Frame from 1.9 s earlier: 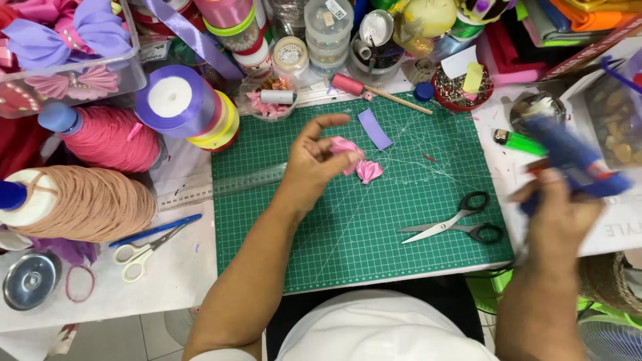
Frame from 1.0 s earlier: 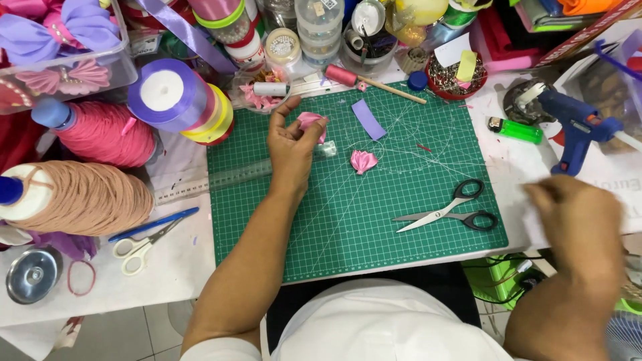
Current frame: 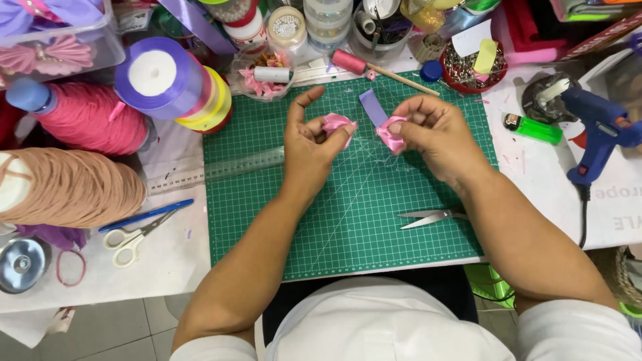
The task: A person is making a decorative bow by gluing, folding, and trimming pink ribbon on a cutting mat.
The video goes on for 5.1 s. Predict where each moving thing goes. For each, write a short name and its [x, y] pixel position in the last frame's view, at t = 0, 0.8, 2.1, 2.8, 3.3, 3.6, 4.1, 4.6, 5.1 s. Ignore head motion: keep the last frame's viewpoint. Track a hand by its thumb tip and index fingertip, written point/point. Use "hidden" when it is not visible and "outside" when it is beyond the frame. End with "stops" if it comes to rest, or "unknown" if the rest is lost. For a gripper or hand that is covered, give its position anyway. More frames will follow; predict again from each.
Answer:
folded pink bow half: [339, 126] [353, 134] [355, 137] [355, 140] stops
left hand: [353, 127]/[325, 91] [369, 140]/[341, 96] [368, 144]/[345, 100] [372, 147]/[367, 130] [365, 147]/[359, 115] [365, 148]/[348, 102] stops
right hand: [389, 128]/[393, 116] [380, 143]/[390, 120] [379, 143]/[391, 122] stops

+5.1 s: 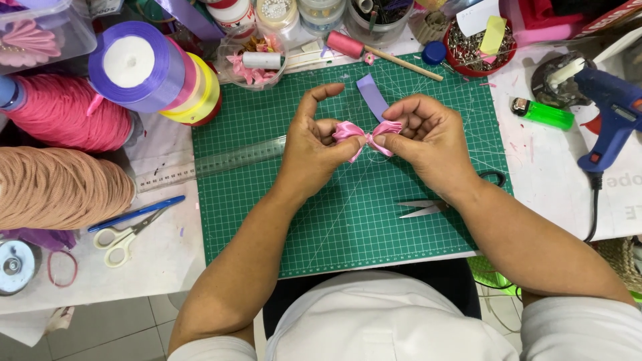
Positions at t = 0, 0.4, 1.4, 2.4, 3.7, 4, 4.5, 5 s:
left hand: [361, 142]/[342, 90] [361, 141]/[342, 91] [361, 142]/[343, 90] [362, 142]/[342, 90] [363, 142]/[343, 91] [362, 142]/[343, 91] [356, 134]/[331, 83] [357, 134]/[333, 83]

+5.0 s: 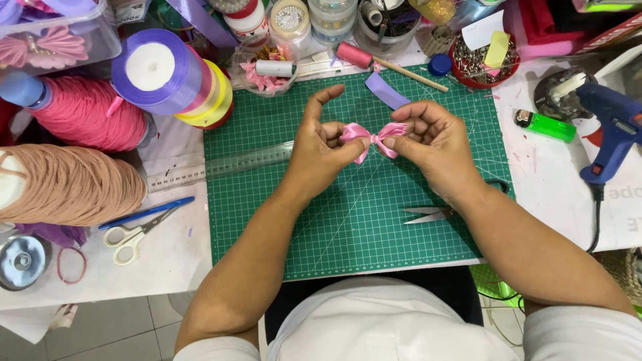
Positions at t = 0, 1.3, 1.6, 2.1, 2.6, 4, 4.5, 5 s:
folded pink bow half: [355, 135] [330, 129] [343, 148] [335, 158] stops
folded pink bow half: [390, 136] [363, 126] [372, 148] [364, 154] stops
pink ribbon roll: hidden hidden hidden outside hidden [388, 151] [403, 182] [405, 201]
left hand: [365, 141]/[343, 92] [339, 131]/[328, 94] [346, 153]/[346, 115] [344, 109]/[330, 90] outside [402, 178]/[390, 125] [400, 217]/[410, 122] [395, 230]/[424, 157]
right hand: [383, 142]/[391, 116] [425, 131]/[415, 120] [419, 126]/[414, 117] [422, 117]/[418, 108] [420, 120]/[416, 110] [411, 118]/[406, 129] [435, 97]/[431, 102] [470, 112]/[461, 104]

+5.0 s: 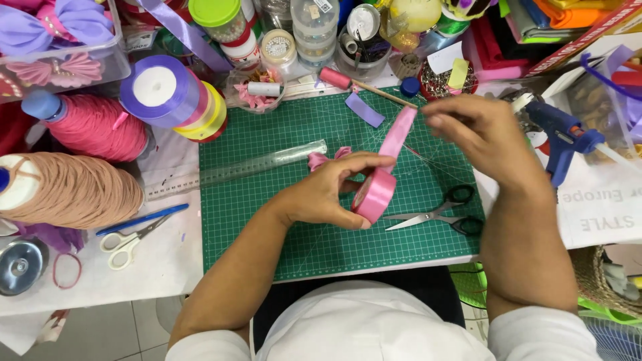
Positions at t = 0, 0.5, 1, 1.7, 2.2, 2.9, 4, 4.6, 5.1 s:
pink ribbon roll: [373, 196] [346, 216] [338, 215] [341, 222] [343, 223] [342, 222] [338, 224] [359, 233] [352, 228]
black-handled scissors: [433, 215] [437, 213] [455, 222] [417, 225] [401, 217] [409, 220] [439, 191] stops
short pink ribbon strip: [398, 134] [357, 161] [349, 169] [357, 175] [364, 177] [358, 174] [393, 209] [380, 210] [380, 210]
left hand: [370, 226]/[393, 162] [344, 243]/[361, 185] [351, 244]/[355, 186] [356, 249]/[365, 184] [359, 254]/[372, 188] [357, 251]/[367, 184] [358, 258]/[347, 170] [377, 277]/[352, 183] [365, 255]/[325, 173]
right hand: [431, 124]/[424, 117] [472, 234]/[465, 204] [485, 249]/[492, 219] [425, 255]/[436, 241] [410, 244]/[423, 235] [431, 239]/[433, 234] [401, 193]/[394, 175] [356, 254]/[359, 212] [540, 179]/[581, 175]

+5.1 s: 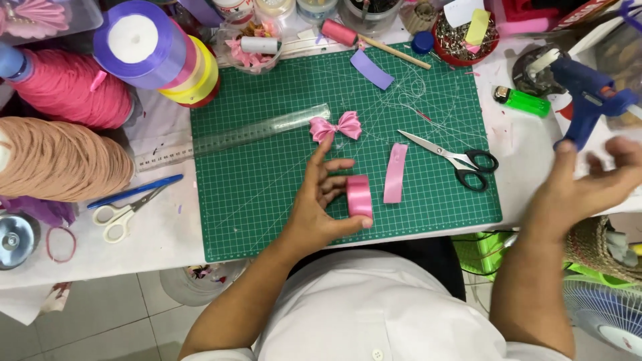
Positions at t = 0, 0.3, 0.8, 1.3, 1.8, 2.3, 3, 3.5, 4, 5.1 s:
blue hot glue gun: [589, 92] [590, 92] [553, 191] [442, 216] [437, 212] [437, 212] [437, 214] [475, 194] [609, 91] [583, 98]
pink ribbon roll: [359, 198] [369, 209] [367, 211] [371, 211] [373, 215] [374, 215] [374, 216] [367, 221] [360, 199] [274, 101]
left hand: [371, 225]/[329, 138] [374, 222]/[349, 162] [375, 229]/[361, 189] [386, 236]/[375, 185] [385, 245]/[361, 178] [384, 244]/[361, 177] [385, 245]/[363, 177] [371, 238]/[357, 177] [370, 223]/[342, 155] [300, 116]/[267, 70]
right hand: [560, 144]/[608, 139] [564, 106]/[590, 97] [539, 197]/[539, 158] [440, 227]/[443, 214] [434, 214]/[436, 211] [433, 215]/[437, 213] [432, 216]/[436, 215] [471, 202]/[478, 191] [591, 102]/[614, 96] [610, 188]/[624, 181]

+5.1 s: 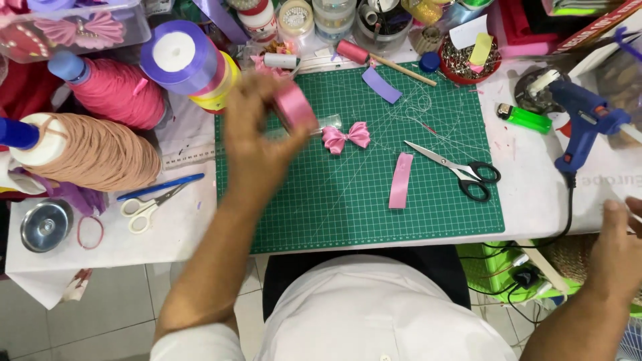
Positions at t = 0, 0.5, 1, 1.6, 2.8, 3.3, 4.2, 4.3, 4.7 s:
pink ribbon roll: [294, 108] hidden hidden hidden outside stops
short pink ribbon strip: [400, 180] [400, 180] [400, 177] [393, 171] [364, 112] [347, 109] [337, 110] [342, 110] [353, 113]
left hand: [318, 120]/[292, 79] [314, 48]/[308, 43] [402, 176]/[398, 153] [396, 168]/[396, 146] [370, 122]/[351, 85] [363, 118]/[347, 86] [363, 116]/[343, 84] [363, 117]/[341, 82] [364, 119]/[342, 78]

